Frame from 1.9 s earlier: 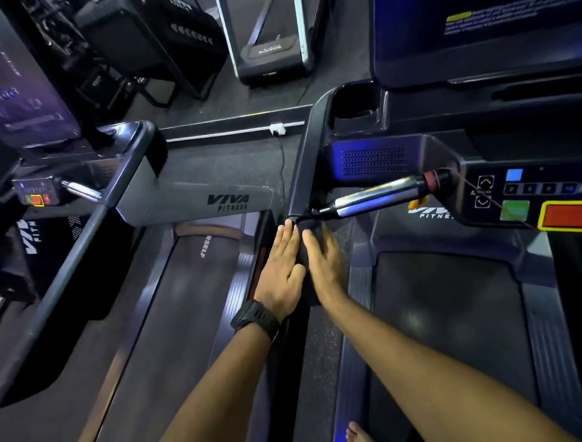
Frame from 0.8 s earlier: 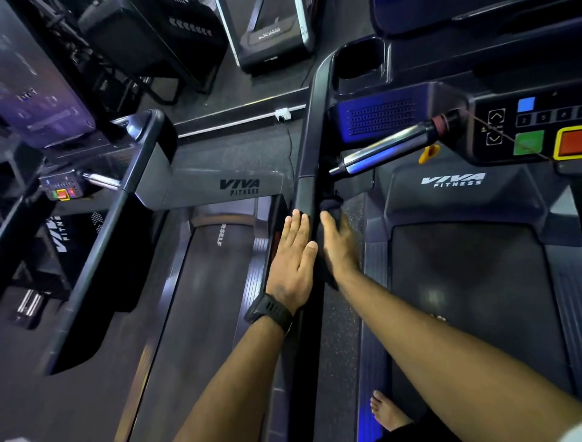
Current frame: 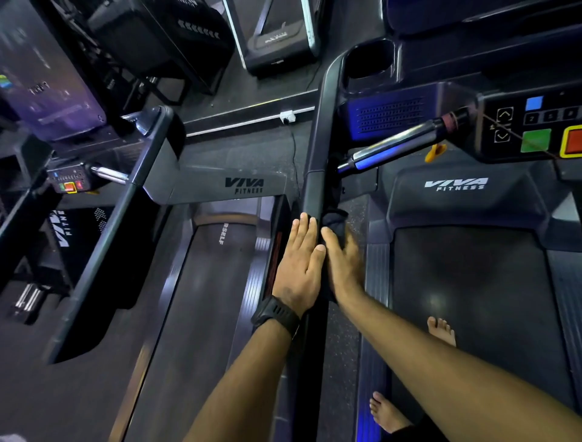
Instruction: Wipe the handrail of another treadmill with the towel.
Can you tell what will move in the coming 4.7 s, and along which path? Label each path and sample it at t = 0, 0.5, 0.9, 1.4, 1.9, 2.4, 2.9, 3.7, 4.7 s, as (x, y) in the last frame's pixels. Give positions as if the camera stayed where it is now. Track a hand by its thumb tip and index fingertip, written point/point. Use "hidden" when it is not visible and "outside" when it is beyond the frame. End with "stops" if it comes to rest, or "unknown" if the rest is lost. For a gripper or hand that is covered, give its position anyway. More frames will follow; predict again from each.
dark navy towel: (332, 239) (337, 256) (334, 282) (324, 282) (335, 284) (325, 286) (334, 287) (325, 313) (322, 343)
left hand: (319, 243)/(311, 218) (317, 256)/(311, 229) (317, 268)/(309, 238) (314, 274)/(307, 243) (314, 284)/(308, 253) (315, 286)/(306, 255) (314, 299)/(306, 264) (305, 324)/(302, 288) (301, 350)/(299, 308)
right hand: (323, 227)/(324, 229) (329, 234)/(327, 239) (327, 253)/(324, 255) (322, 270)/(322, 258) (329, 261)/(328, 262) (321, 271)/(323, 263) (328, 264)/(331, 266) (319, 301)/(323, 298) (317, 334)/(321, 322)

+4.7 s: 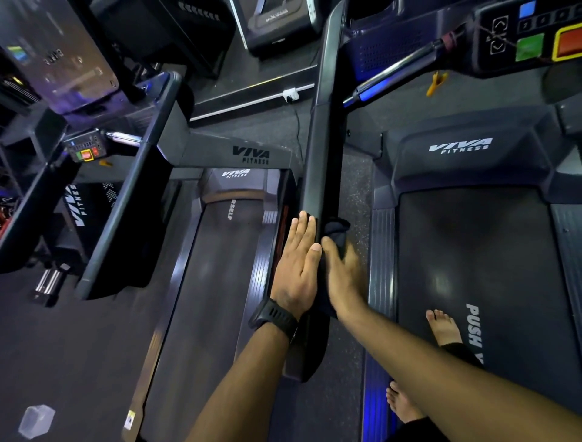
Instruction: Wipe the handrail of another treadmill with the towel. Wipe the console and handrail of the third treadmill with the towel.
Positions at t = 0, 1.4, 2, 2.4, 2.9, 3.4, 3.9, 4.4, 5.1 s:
dark navy towel: (331, 250) (323, 287) (331, 295) (334, 305) (325, 321) (318, 335) (347, 303) (511, 185) outside
left hand: (313, 242)/(309, 217) (309, 269)/(307, 240) (309, 279)/(306, 250) (308, 291)/(305, 258) (309, 301)/(303, 265) (308, 320)/(301, 284) (332, 296)/(326, 265) (498, 139)/(500, 148) outside
right hand: (327, 235)/(330, 237) (323, 270)/(325, 260) (330, 274)/(331, 274) (329, 294)/(330, 288) (321, 315)/(324, 296) (339, 329)/(323, 313) (356, 271)/(352, 270) (540, 130)/(529, 130) outside

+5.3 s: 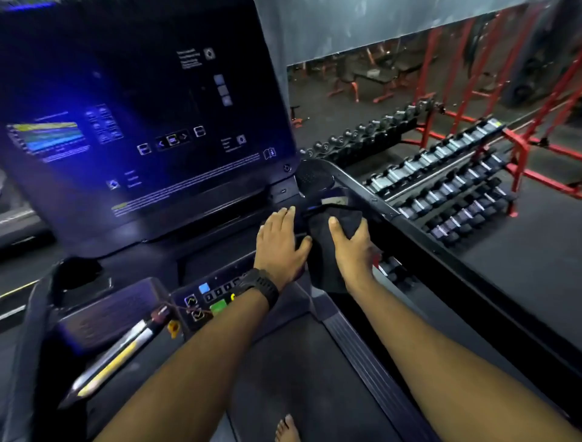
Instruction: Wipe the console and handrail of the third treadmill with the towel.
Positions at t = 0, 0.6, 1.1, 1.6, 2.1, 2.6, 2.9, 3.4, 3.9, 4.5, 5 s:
dark navy towel: (327, 248) (319, 227) (315, 226) (313, 228) (316, 230) (319, 234) (321, 237) (322, 228) (325, 229) (324, 235) (321, 231)
right hand: (334, 216)/(356, 216) (318, 211)/(333, 198) (301, 219)/(305, 221) (300, 231)/(307, 232) (303, 226)/(312, 227) (302, 224)/(314, 229) (300, 220)/(313, 226) (313, 228)/(321, 231) (312, 236)/(318, 222) (305, 246)/(317, 225) (298, 223)/(307, 226)

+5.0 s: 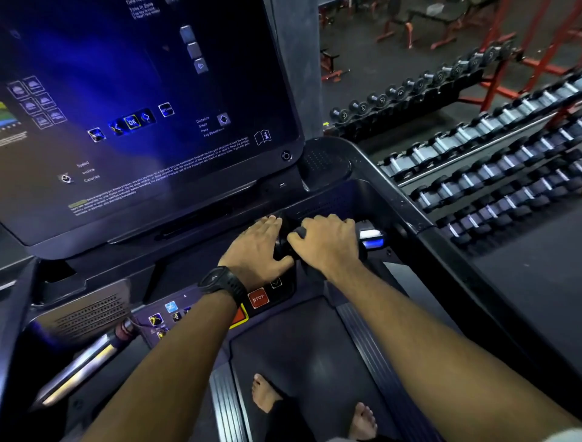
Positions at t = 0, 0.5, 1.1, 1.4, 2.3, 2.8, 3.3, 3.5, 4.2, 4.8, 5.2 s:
dark navy towel: (323, 242) (327, 238) (335, 239) (340, 239) (340, 238) (345, 248) (355, 243) (360, 248) (353, 244) (317, 242) (313, 244)
right hand: (293, 231)/(307, 233) (304, 232)/(320, 235) (317, 245)/(328, 232) (318, 250)/(331, 231) (322, 229)/(332, 236) (323, 225)/(337, 234) (338, 226)/(350, 234) (335, 220)/(349, 230) (327, 262)/(350, 233) (298, 268)/(306, 229) (298, 265)/(302, 233)

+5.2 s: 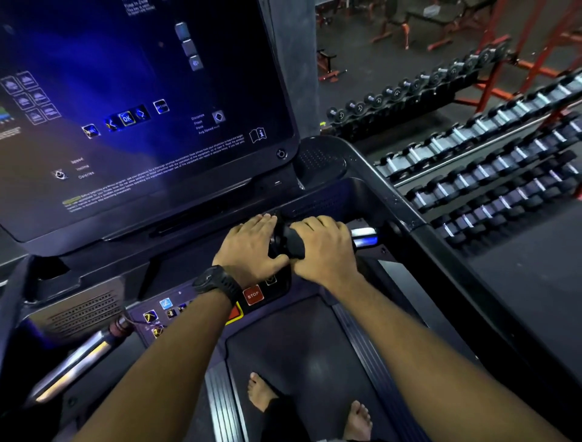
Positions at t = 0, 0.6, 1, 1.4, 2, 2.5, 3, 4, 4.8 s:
dark navy towel: (307, 241) (328, 236) (347, 244) (353, 233) (325, 242) (314, 246) (319, 196) (336, 195) (339, 194)
left hand: (286, 254)/(273, 215) (284, 253)/(273, 215) (283, 253)/(272, 215) (285, 252)/(273, 214) (287, 254)/(275, 215) (286, 254)/(273, 215) (265, 218)/(271, 188) (268, 207)/(292, 171) (265, 208)/(290, 172)
right hand: (293, 261)/(297, 230) (311, 235)/(321, 232) (334, 239)/(343, 232) (341, 229)/(351, 230) (311, 263)/(315, 231) (302, 258)/(297, 232) (302, 201)/(328, 184) (323, 180)/(352, 187) (326, 186)/(356, 190)

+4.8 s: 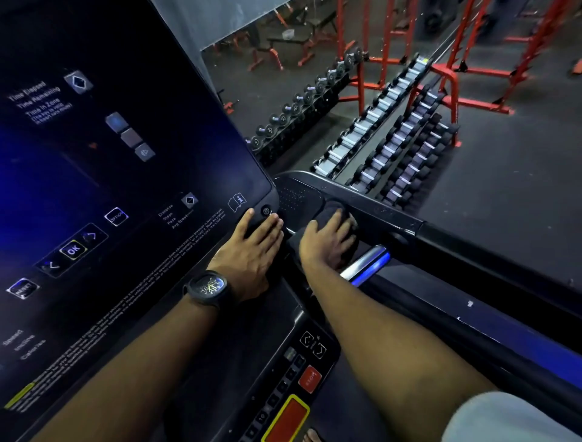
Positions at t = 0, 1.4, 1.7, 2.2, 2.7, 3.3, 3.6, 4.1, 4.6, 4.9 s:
dark navy towel: (329, 226) (323, 234) (315, 248) (327, 224) (321, 242) (321, 237) (317, 244) (311, 244) (346, 212) (358, 216)
left hand: (269, 274)/(279, 226) (272, 277)/(282, 225) (272, 276)/(281, 225) (274, 273)/(283, 226) (273, 271)/(283, 225) (273, 272)/(283, 225) (271, 270)/(282, 225) (274, 271)/(280, 226) (287, 252)/(289, 217) (285, 253)/(285, 216)
right hand: (315, 223)/(341, 215) (309, 223)/(336, 219) (309, 237)/(337, 240) (309, 214)/(333, 204) (317, 232)/(344, 232) (304, 226)/(334, 223) (310, 233)/(338, 232) (294, 235)/(326, 234) (345, 234)/(324, 212) (360, 238)/(340, 236)

